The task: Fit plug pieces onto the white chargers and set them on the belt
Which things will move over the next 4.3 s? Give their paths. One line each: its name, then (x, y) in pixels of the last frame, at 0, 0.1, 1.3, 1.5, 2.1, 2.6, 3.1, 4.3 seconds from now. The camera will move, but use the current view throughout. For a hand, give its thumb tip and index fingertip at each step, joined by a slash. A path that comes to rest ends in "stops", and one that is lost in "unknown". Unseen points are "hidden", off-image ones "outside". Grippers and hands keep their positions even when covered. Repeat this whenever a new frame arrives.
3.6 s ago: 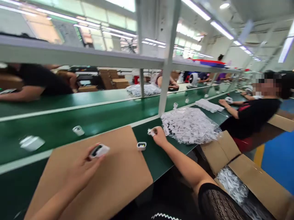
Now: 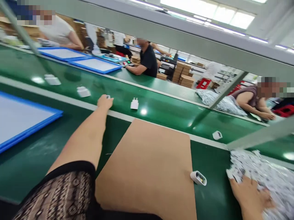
white charger body: (108, 97) (106, 98) (173, 169) (174, 170) (173, 167) (173, 167) (173, 166) (158, 127)
white two-pin plug piece: hidden hidden (199, 141) (201, 142) (178, 161) (176, 161) (176, 161) (157, 122)
handful of white plug pieces: (237, 175) (238, 176) (223, 192) stops
left hand: (115, 98)/(107, 96) (114, 97)/(110, 98) (177, 184)/(177, 171) (176, 180)/(177, 172) (177, 181)/(177, 173) (177, 182)/(175, 178) (178, 182)/(175, 177) (166, 140)/(163, 134)
right hand: (234, 175)/(242, 173) (233, 176)/(241, 178) (204, 148)/(205, 143) (205, 150)/(207, 144) (185, 178)/(181, 169) (184, 178)/(175, 170) (185, 179)/(176, 171) (220, 165)/(219, 156)

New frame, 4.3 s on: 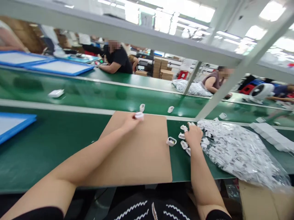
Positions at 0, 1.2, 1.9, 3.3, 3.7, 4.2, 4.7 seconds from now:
white charger body: (139, 117) (70, 102) stops
white charger body: (142, 108) (153, 127) (144, 150) (138, 148) (141, 144) (136, 105) (88, 104)
white charger body: (171, 109) (171, 109) (171, 109) (171, 109) (171, 109) (171, 109) (123, 103)
white two-pin plug piece: (139, 114) (67, 99) stops
white two-pin plug piece: hidden (200, 131) (152, 149) (139, 148) (140, 142) (135, 102) (86, 101)
left hand: (142, 120)/(140, 118) (148, 129)/(147, 123) (154, 152)/(153, 147) (153, 151)/(151, 148) (153, 145)/(152, 141) (142, 107)/(141, 103) (123, 102)/(121, 100)
right hand: (185, 129)/(185, 124) (177, 130)/(177, 125) (163, 147)/(164, 142) (156, 145)/(151, 144) (161, 146)/(163, 136) (185, 146)/(184, 145) (185, 146)/(186, 146)

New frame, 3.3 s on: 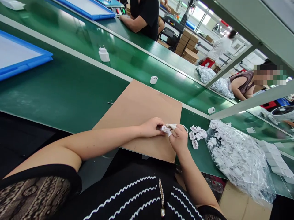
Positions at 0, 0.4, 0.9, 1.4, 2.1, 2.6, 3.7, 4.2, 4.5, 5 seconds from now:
white charger body: (164, 128) (170, 126) (171, 80) (123, 57) stops
white charger body: (154, 80) (154, 80) (154, 80) (156, 71) (170, 134) (165, 130) (164, 129) (166, 131) (169, 112) (155, 77)
white two-pin plug piece: (167, 129) (171, 124) (176, 75) (123, 51) stops
white two-pin plug piece: hidden hidden hidden (275, 155) (217, 161) (166, 134) (164, 123) (174, 131) (176, 111) (134, 63)
left hand: (166, 134)/(165, 131) (167, 128)/(166, 124) (164, 86)/(163, 80) (147, 72)/(145, 69) (169, 138)/(169, 133) (167, 136)/(166, 132) (167, 136)/(164, 133) (167, 136)/(165, 133) (167, 115)/(166, 110) (159, 79)/(149, 68)
right hand: (171, 129)/(167, 126) (177, 133)/(182, 124) (195, 140)/(193, 139) (200, 141)/(200, 141) (180, 141)/(181, 135) (171, 131)/(167, 129) (173, 132)/(169, 133) (169, 131)/(167, 128) (190, 141)/(195, 139) (202, 148)/(202, 144)

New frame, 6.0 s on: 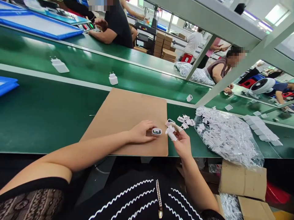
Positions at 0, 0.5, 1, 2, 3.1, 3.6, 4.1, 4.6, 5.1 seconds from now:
white charger body: (157, 131) (148, 129) (147, 127) (157, 114) (78, 67) stops
white charger body: (189, 98) (189, 98) (189, 98) (189, 98) hidden (158, 133) (157, 132) (157, 132) (155, 131)
white two-pin plug piece: (170, 130) (149, 127) (148, 125) (157, 111) (89, 68) stops
white two-pin plug piece: hidden hidden hidden (185, 126) (189, 127) (172, 132) (160, 138) (161, 140) (158, 131)
left hand: (157, 138)/(158, 131) (157, 135)/(155, 134) (157, 135)/(154, 134) (156, 119)/(154, 117) unknown
right hand: (169, 133)/(170, 125) (163, 133)/(155, 128) (163, 132)/(157, 131) (184, 128)/(186, 126) (189, 127)/(190, 123) (171, 131)/(173, 124) (167, 131)/(162, 130) (159, 148)/(160, 137) (165, 133)/(159, 129)

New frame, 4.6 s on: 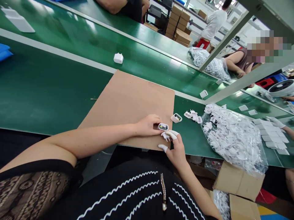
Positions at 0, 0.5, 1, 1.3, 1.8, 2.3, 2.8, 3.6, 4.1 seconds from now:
white charger body: (164, 127) (161, 126) (158, 125) (161, 127) (171, 134) (177, 140) (169, 74) (155, 71) (155, 71)
white charger body: (204, 94) (204, 94) (204, 94) (204, 94) (204, 94) (204, 94) (204, 94) (189, 84) (177, 81)
white two-pin plug piece: (166, 136) (166, 127) (162, 125) (164, 126) (170, 131) (175, 134) (170, 72) (160, 66) (160, 66)
left hand: (164, 131)/(163, 129) (165, 131)/(164, 130) (164, 131)/(162, 130) (165, 132)/(163, 130) (164, 131)/(163, 130) (166, 131)/(165, 126) (159, 80)/(156, 77) (165, 84)/(167, 81) (170, 83)/(167, 79)
right hand: (163, 143)/(165, 133) (171, 129)/(166, 124) (171, 128)/(165, 130) (171, 129)/(167, 131) (169, 130)/(165, 128) (177, 122)/(177, 113) (189, 118)/(188, 115) (194, 117)/(194, 114) (195, 117)/(193, 115)

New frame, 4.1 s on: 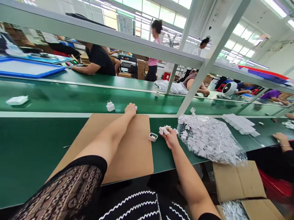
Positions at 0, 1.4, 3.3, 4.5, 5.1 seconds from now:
white charger body: (136, 108) (130, 145) (125, 109) stops
white charger body: (191, 110) (191, 110) (191, 110) (136, 152) (138, 153)
white two-pin plug piece: (163, 130) (146, 145) (124, 106) stops
left hand: (141, 109)/(138, 107) (139, 151)/(139, 147) (151, 110)/(150, 103) (138, 156)/(135, 153) (136, 156)/(134, 154)
right hand: (163, 129)/(164, 129) (141, 144)/(135, 142) unknown

